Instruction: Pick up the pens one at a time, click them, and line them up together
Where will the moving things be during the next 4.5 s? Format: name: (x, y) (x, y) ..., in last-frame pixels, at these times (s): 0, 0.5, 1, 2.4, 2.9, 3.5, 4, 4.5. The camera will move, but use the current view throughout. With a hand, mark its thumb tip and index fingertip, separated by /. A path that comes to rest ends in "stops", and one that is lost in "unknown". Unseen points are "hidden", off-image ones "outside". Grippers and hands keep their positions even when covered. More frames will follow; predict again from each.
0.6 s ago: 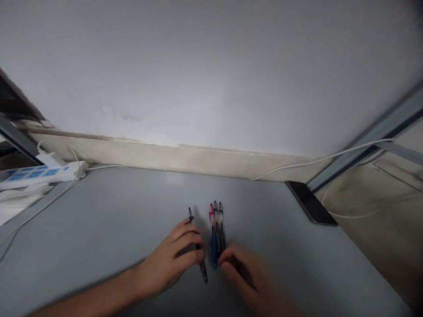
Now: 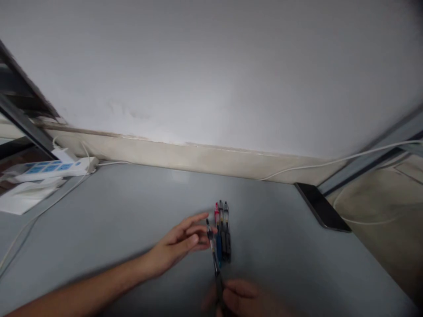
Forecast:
black retractable pen: (215, 264) (209, 265) (208, 266) (206, 267) (206, 269) (203, 266) (205, 268) (206, 262)
left hand: (199, 239)/(208, 215) (198, 237)/(203, 236) (199, 236)/(201, 239) (198, 236)/(199, 237) (196, 232)/(198, 233) (185, 214)/(187, 217) (197, 242)/(195, 242) (197, 237)/(196, 238)
right hand: (222, 290)/outside (217, 291)/outside (218, 289)/(224, 299) (217, 301)/(211, 297) outside outside/(231, 315) outside/(233, 306) (222, 284)/(212, 301)

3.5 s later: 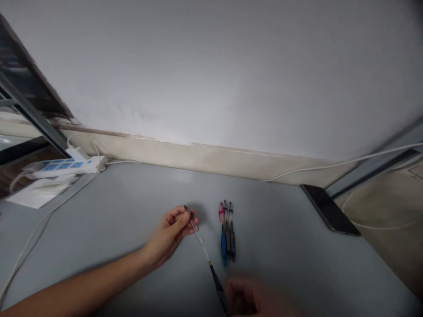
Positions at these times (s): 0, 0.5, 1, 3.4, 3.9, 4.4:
black retractable pen: (209, 262) (211, 265) (212, 259) (202, 270) (201, 268) (203, 258)
left hand: (192, 212)/(193, 215) (203, 239)/(201, 240) (203, 234)/(202, 236) (202, 232)/(199, 226) (201, 229)/(198, 223) (203, 230)/(197, 215)
right hand: outside/(236, 313) outside/(238, 303) (228, 282)/(218, 299) unknown

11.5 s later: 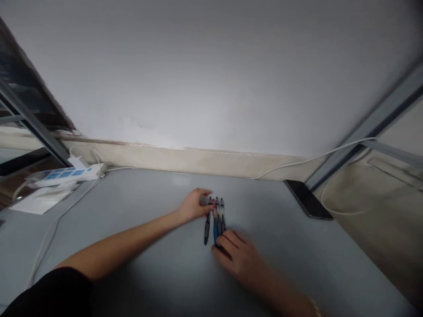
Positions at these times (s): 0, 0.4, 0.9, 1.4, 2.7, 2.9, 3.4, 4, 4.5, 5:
red and blue retractable pen: (215, 225) (219, 229) (228, 237) (209, 250) (205, 249) (205, 249) (203, 247) (202, 246) (204, 255) (205, 253)
left hand: (213, 209)/(213, 195) (205, 234)/(202, 221) (202, 228)/(203, 228) (198, 226)/(199, 232) (195, 225)/(193, 235) (194, 222)/(193, 233) (188, 212)/(185, 226) (185, 206)/(181, 220) (204, 248)/(194, 251) (203, 243)/(194, 249)
right hand: (213, 249)/(214, 251) (230, 249)/(221, 251) (258, 243)/(260, 254) (221, 266)/(224, 296) (217, 287)/(222, 285) (217, 279)/(219, 281) (226, 301)/(224, 285) (226, 298)/(225, 284) (217, 281)/(224, 281) (217, 276)/(224, 283)

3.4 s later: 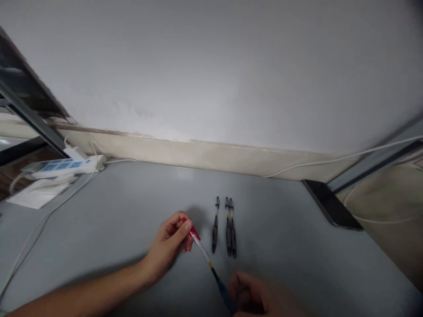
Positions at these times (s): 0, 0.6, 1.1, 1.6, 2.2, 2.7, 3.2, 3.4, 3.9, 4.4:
red and blue retractable pen: (210, 265) (210, 264) (212, 275) (212, 272) (213, 270) (213, 267) (207, 250) (203, 253) stops
left hand: (193, 219)/(189, 232) (189, 211)/(184, 225) (212, 265)/(199, 262) (211, 260)/(199, 260) (211, 257)/(199, 258) (213, 263)/(204, 259) (206, 233)/(206, 217) (206, 234)/(201, 206) (207, 233)/(204, 213) (207, 233)/(202, 210)
right hand: outside/(234, 306) outside/(235, 304) (225, 302)/(233, 297) (226, 296)/(233, 300) (227, 298)/(232, 299) (235, 289)/(236, 309) (233, 275)/(223, 269) (232, 272)/(223, 266) (230, 276)/(221, 269) (230, 277)/(221, 270)

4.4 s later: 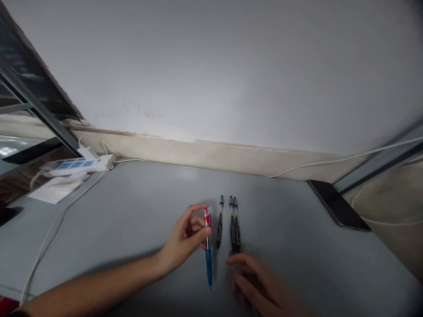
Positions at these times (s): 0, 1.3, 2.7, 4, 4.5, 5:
red and blue retractable pen: (208, 247) (209, 250) (209, 252) (213, 225) (215, 222) (217, 222)
left hand: (212, 228)/(208, 208) (213, 228)/(208, 211) (213, 231)/(208, 213) (220, 212)/(215, 194) (217, 222)/(216, 205) (213, 236)/(210, 224)
right hand: (235, 271)/(226, 265) (235, 276)/(227, 269) (234, 275)/(226, 270) (235, 280)/(227, 270) (241, 272)/(229, 263) (231, 258)/(224, 252)

